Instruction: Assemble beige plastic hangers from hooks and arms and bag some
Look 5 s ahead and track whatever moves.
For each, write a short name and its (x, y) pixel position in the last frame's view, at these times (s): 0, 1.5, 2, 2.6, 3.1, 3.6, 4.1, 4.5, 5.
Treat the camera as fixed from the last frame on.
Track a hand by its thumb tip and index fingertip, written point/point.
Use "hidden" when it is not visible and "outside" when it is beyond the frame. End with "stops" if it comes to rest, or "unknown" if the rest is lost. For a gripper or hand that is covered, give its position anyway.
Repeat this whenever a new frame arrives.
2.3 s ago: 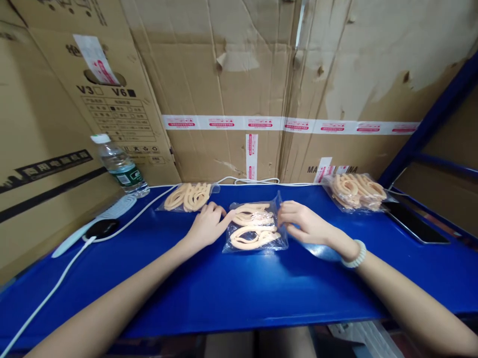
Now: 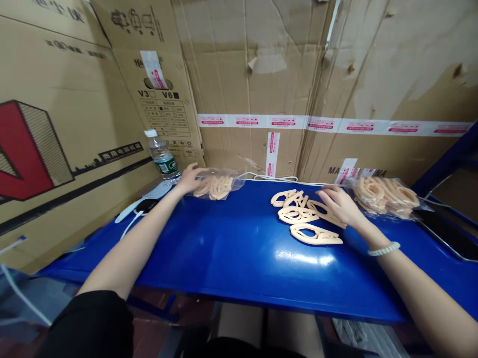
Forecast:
bunch of folded beige hangers: (302, 206) (274, 185) (275, 189) stops
beige hanger arm: (314, 240) (279, 199) (284, 222) (262, 214) (258, 256) (258, 260) (258, 253) (260, 235) (262, 231)
beige hanger hook: hidden hidden hidden (271, 210) hidden hidden hidden (270, 234) (272, 232)
beige hanger arm: hidden hidden hidden (286, 217) hidden hidden hidden (277, 226) (277, 223)
beige hanger end piece: hidden hidden hidden (320, 194) (311, 219) (312, 243) (330, 221) (317, 207) (314, 216)
left hand: (205, 178)/(208, 171) (278, 197)/(282, 193) (278, 221)/(283, 217) (270, 206)/(266, 207) (286, 231)/(287, 235) (284, 233)/(280, 245) (287, 226)/(285, 239) (276, 209)/(282, 210) (268, 204)/(278, 206)
right hand: (322, 192)/(317, 195) (289, 198)/(291, 192) (292, 219)/(292, 211) (306, 206)/(310, 207) (292, 225)/(290, 229) (297, 237)/(291, 240) (309, 217)/(301, 221) (315, 215)/(313, 204) (297, 230)/(288, 218)

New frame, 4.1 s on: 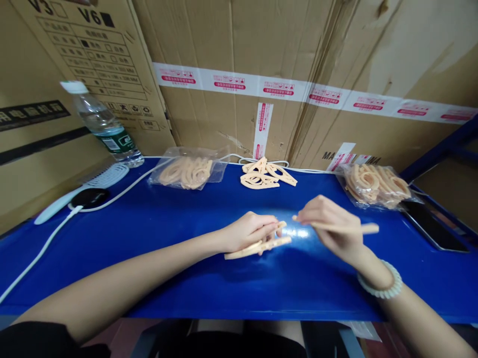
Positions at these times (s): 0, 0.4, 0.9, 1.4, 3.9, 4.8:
beige hanger arm: (243, 254) (247, 230) (248, 225) (261, 219) (251, 215) (259, 217)
beige hanger hook: hidden (258, 232) (260, 228) (269, 224) (262, 211) (271, 222)
beige hanger arm: hidden (266, 228) (267, 222) (287, 216) (296, 204) (296, 204)
beige hanger end piece: (340, 228) (313, 199) (307, 207) stops
beige hanger end piece: hidden (253, 211) (253, 209) (264, 202) (250, 193) (265, 198)
left hand: (279, 225)/(276, 239) (266, 202)/(274, 203) (257, 194)/(268, 197) (271, 210)/(272, 217) (261, 201)/(256, 209) (267, 217)/(265, 201)
right hand: (310, 219)/(299, 223) (309, 207)/(307, 193) (290, 227)/(280, 212) (277, 237)/(273, 239) outside (274, 220)/(265, 215)

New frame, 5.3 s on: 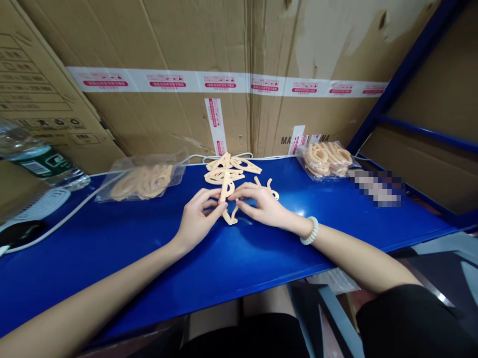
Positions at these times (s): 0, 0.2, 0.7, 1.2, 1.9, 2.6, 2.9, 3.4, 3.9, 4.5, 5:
beige hanger arm: (224, 207) (224, 207) (220, 206) (222, 210) (220, 210) (216, 206) (217, 215) (218, 214) (205, 226) (209, 210) (213, 208)
beige hanger hook: (235, 207) (236, 207) (234, 204) (235, 207) (248, 219) (227, 221) (220, 233) (221, 235) (219, 223) (226, 206) (237, 199)
beige hanger end piece: (226, 188) (225, 187) (219, 187) (222, 190) (212, 185) (231, 198) (246, 217) (244, 213) (273, 177) (270, 186) (268, 195)
left hand: (228, 203)/(227, 193) (228, 203)/(225, 193) (227, 201)/(220, 192) (227, 204)/(222, 193) (222, 202)/(214, 193) (221, 207)/(226, 198) (225, 214)/(229, 207) (224, 210)/(222, 215) (216, 195)/(220, 200) (206, 192)/(206, 192) (206, 195)/(195, 175)
right hand: (238, 203)/(228, 203) (239, 202)/(229, 203) (240, 201)/(233, 202) (240, 206)/(235, 205) (244, 200)/(250, 205) (239, 197)/(243, 198) (233, 213)/(240, 218) (229, 216)/(241, 223) (268, 178)/(266, 179) (255, 194)/(242, 188) (231, 227)/(234, 221)

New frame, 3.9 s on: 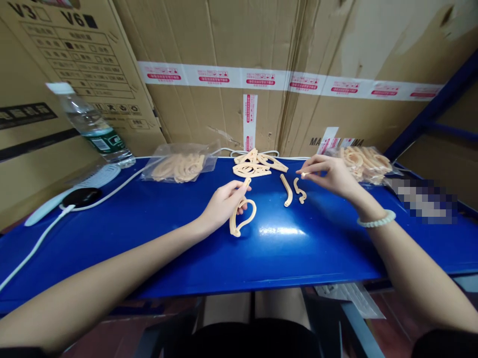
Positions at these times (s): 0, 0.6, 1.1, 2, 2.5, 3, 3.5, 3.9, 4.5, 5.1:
beige hanger arm: (234, 215) (234, 198) (238, 196) (230, 190) (243, 192) (240, 188) (242, 188) (243, 187) (248, 192) (248, 192)
beige hanger hook: (250, 213) (258, 197) (270, 192) (273, 197) (270, 188) (273, 191) (273, 191) (268, 187) stops
beige hanger end piece: (308, 174) (306, 182) (304, 191) (304, 191) (304, 191) (305, 194) (304, 189) stops
left hand: (251, 185)/(251, 191) (241, 181)/(240, 182) (243, 183)/(234, 163) (259, 211)/(255, 218) (257, 212)/(260, 214) (253, 205)/(254, 207) (252, 204)/(253, 206) (253, 205)/(255, 206) (247, 177)/(249, 170) (259, 169)/(268, 168)
right hand: (302, 175)/(299, 176) (289, 189)/(276, 181) (262, 218)/(264, 214) (262, 223)/(264, 221) (271, 201)/(266, 198) (304, 206)/(299, 194) (299, 197)/(296, 185) (270, 204)/(264, 199) (295, 174)/(289, 174) (309, 164)/(304, 167)

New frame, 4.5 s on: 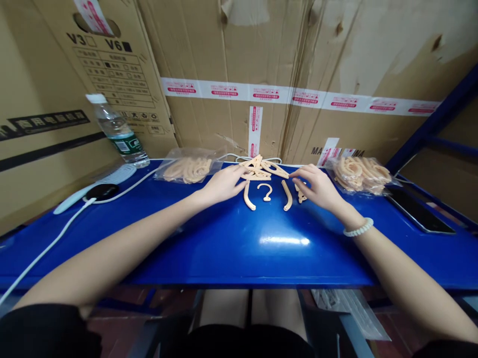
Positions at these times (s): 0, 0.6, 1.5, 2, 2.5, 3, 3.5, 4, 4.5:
beige folding hanger: hidden (259, 172) (262, 201) (255, 194) (253, 217) (252, 229) (247, 220) (242, 208) (251, 213)
beige hanger end piece: hidden hidden (280, 185) (288, 183) (294, 178) (294, 186) (326, 156) (312, 194) (294, 188)
beige hanger arm: hidden hidden (275, 210) (268, 198) hidden hidden hidden (250, 205) (258, 209)
left hand: (248, 181)/(251, 175) (261, 175)/(269, 174) (264, 196)/(263, 198) (254, 182)/(252, 186) (272, 200)/(269, 200) (275, 207)/(270, 222) (273, 202)/(271, 212) (259, 190)/(266, 187) (259, 186)/(266, 187)
right hand: (293, 179)/(287, 180) (306, 171)/(302, 174) (268, 206)/(272, 201) (284, 184)/(285, 189) (277, 197)/(277, 194) (277, 206)/(279, 209) (306, 170)/(304, 176) (308, 192)/(305, 188) (282, 201)/(275, 187)

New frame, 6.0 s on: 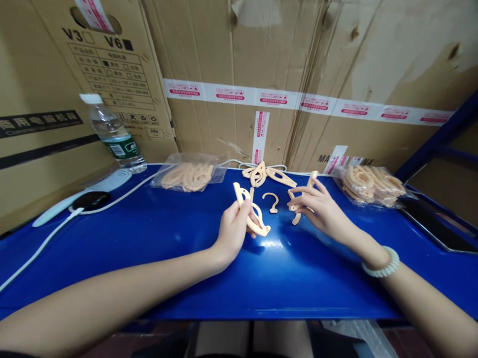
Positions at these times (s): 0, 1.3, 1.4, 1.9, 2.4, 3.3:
beige folding hanger: (251, 212) (263, 208) (267, 212) (272, 220) (262, 227) (258, 229)
beige hanger arm: (305, 195) (301, 207) stops
left hand: (256, 196)/(253, 214) (268, 210)/(266, 199) (270, 212)/(270, 196) (271, 213)/(274, 203) (266, 220)/(275, 212) (268, 212)/(268, 221)
right hand: (296, 208)/(290, 209) (303, 204)/(295, 193) (296, 212)/(284, 200) (293, 219)/(282, 211) (285, 216)/(286, 221) (297, 207)/(294, 216)

